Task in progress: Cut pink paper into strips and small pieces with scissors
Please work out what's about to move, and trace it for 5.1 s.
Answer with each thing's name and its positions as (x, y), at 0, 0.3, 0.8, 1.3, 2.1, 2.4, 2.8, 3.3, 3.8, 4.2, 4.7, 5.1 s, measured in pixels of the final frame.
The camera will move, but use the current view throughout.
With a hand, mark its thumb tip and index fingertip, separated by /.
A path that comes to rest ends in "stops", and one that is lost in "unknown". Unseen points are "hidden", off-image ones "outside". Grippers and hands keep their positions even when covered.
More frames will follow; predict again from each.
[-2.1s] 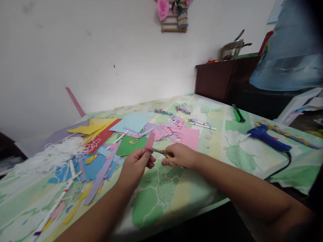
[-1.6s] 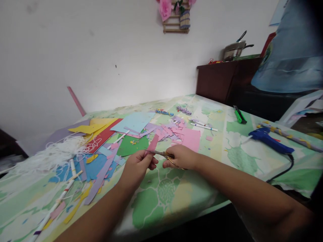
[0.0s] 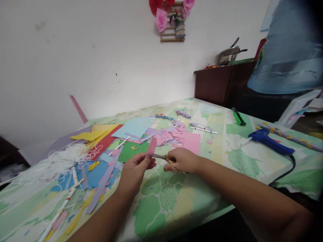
left hand: (152, 155)/(153, 156) (155, 157)/(155, 159) (156, 157)/(157, 159) (155, 157)/(156, 160) (157, 160)/(159, 164) (156, 161)/(157, 167) (155, 159)/(157, 164) (155, 158)/(157, 164) (154, 158)/(157, 166) (155, 158)/(157, 165) (153, 157)/(156, 159) (153, 158)/(157, 164)

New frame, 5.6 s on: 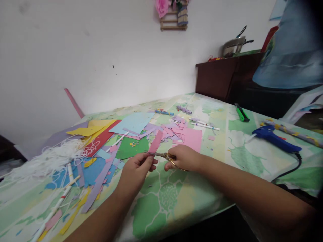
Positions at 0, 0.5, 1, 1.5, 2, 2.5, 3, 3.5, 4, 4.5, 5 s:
narrow pink paper strip: (156, 143) (153, 142) (155, 142) (156, 141) (156, 144) (153, 141) (154, 141) (153, 141) (151, 141) (158, 162) (159, 162)
right hand: (164, 170)/(173, 162) (163, 169)/(172, 162) (163, 170)/(172, 162) (163, 169)/(173, 161) (164, 170)/(173, 163) (164, 170)/(171, 163) (164, 172)/(173, 163) (165, 170)/(174, 163) (166, 171)/(175, 163) (165, 170)/(175, 163) (164, 164)/(175, 158)

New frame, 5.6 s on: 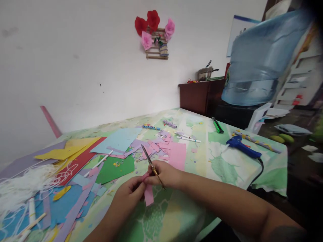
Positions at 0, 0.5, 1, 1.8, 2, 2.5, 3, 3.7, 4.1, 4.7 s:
gold-handled scissors: (152, 167) (161, 138) (178, 144) (180, 135) (181, 133) (151, 152) (148, 160) (146, 168) (142, 174) (141, 174)
narrow pink paper strip: (148, 192) (157, 153) hidden hidden hidden hidden hidden hidden hidden hidden
large pink paper sheet: (177, 156) (177, 156) (177, 156) (175, 159) (174, 159) (135, 197) (137, 207) (120, 195) (123, 194) (123, 192)
left hand: (149, 181)/(150, 181) (135, 169)/(136, 171) (141, 176)/(142, 177) (141, 178)/(143, 178) (141, 177)/(142, 177) (134, 178)/(138, 171) (141, 170)/(145, 170) (113, 161)/(112, 157) (117, 164)/(114, 164) (117, 164)/(112, 165)
right hand: (146, 182)/(150, 176) (157, 147)/(159, 146) (179, 148)/(181, 145) unknown

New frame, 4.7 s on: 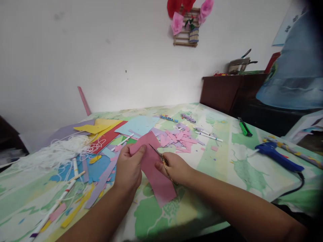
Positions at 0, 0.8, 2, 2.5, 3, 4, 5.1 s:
gold-handled scissors: (162, 159) (162, 159) (162, 154) (164, 152) (176, 142) (175, 144) (168, 155)
large pink paper sheet: (155, 169) (156, 170) (157, 169) (162, 176) (122, 182) (87, 195) (87, 195)
small pink paper piece: hidden hidden hidden hidden hidden (164, 156) (153, 149)
left hand: (144, 145)/(140, 145) (146, 144)/(140, 145) (147, 144)/(144, 140) (155, 147)/(151, 142) (138, 147)/(136, 143) (168, 161)/(166, 162) (159, 151)/(160, 153)
right hand: (155, 166)/(163, 167) (155, 164)/(164, 166) (157, 160)/(166, 163) (158, 158)/(166, 162) (169, 146)/(176, 155) (171, 146)/(174, 153) (164, 166)/(173, 163)

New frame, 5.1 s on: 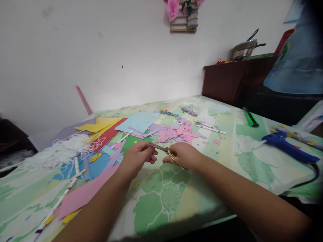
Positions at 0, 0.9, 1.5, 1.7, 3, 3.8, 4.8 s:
small pink paper piece: (150, 145) (148, 144) (147, 144) (149, 143) (149, 140) (149, 140) (145, 138)
left hand: (156, 147)/(158, 148) (152, 144)/(152, 147) (151, 144)/(152, 149) (151, 144)/(151, 148) (150, 141)/(152, 143) (151, 141)/(151, 144) (147, 138)/(148, 141)

